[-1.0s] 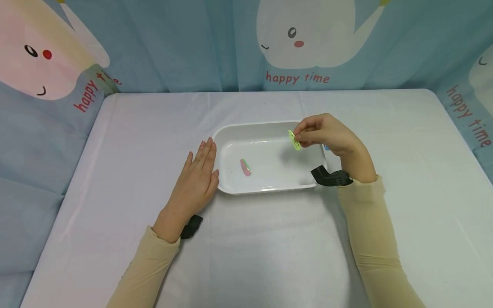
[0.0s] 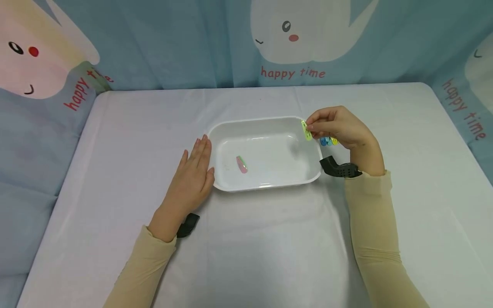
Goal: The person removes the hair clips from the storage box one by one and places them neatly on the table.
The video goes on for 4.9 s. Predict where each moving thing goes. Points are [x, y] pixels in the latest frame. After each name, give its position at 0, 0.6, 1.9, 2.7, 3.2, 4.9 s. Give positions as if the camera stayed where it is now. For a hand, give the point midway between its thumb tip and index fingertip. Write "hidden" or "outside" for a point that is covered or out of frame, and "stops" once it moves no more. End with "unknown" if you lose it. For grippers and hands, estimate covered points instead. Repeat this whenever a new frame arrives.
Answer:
yellow-green hair clip: [307, 130] [310, 130] [324, 128] [338, 126] [343, 127] [345, 135]
right hand: [304, 126] [307, 125] [322, 122] [336, 121] [342, 122] [344, 130]

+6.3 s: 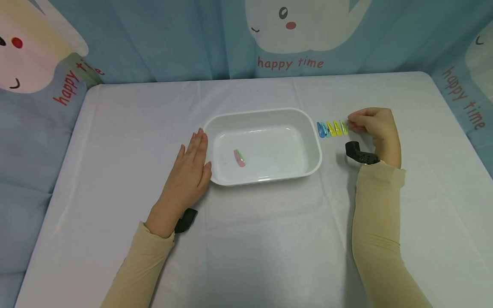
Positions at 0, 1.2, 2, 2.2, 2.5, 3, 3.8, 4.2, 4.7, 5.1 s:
right hand: [347, 117] [335, 109] [312, 110] [307, 111] [296, 115] [286, 119] [247, 130] [240, 138] [237, 150] [235, 156]

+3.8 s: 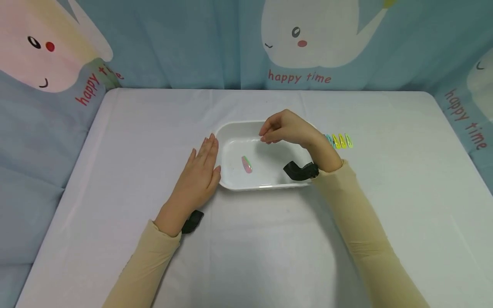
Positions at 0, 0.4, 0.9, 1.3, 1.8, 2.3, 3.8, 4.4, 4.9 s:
pink hair clip: [246, 165] [246, 165] [246, 165] [246, 165] [246, 166] [249, 164] [255, 155] [276, 145] [287, 139]
right hand: [258, 137] [250, 145] [247, 156] [244, 161] [243, 164] [244, 163] [251, 153] [273, 144] [287, 137]

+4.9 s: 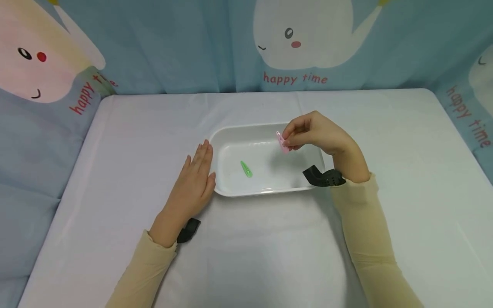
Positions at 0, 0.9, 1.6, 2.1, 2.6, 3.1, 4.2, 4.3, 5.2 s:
pink hair clip: [283, 142] [306, 134] [313, 134] [321, 131] [327, 130] [337, 129] [358, 132] [356, 133] [355, 138]
right hand: [281, 141] [305, 133] [311, 132] [318, 130] [325, 129] [335, 126] [357, 128] [357, 129] [354, 135]

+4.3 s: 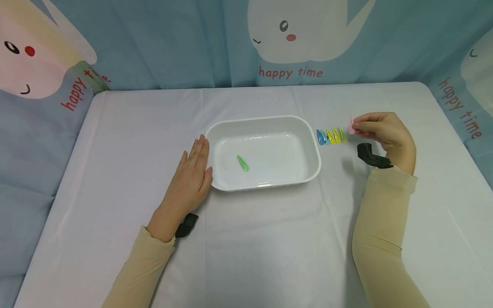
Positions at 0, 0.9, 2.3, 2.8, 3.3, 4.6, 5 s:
right hand: [352, 123] [349, 129] [350, 127] [344, 121] [339, 118] [306, 121] [299, 125]

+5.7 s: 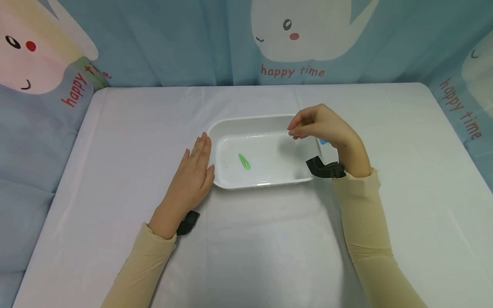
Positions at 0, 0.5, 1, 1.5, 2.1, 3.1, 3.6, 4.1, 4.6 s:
green hair clip: [245, 162] [245, 162] [245, 162] [245, 162] [245, 162] [246, 162] [246, 161] [245, 153] [255, 143]
right hand: [288, 130] [270, 140] [251, 145] [245, 152] [240, 158] [240, 162] [239, 159] [239, 150] [249, 141]

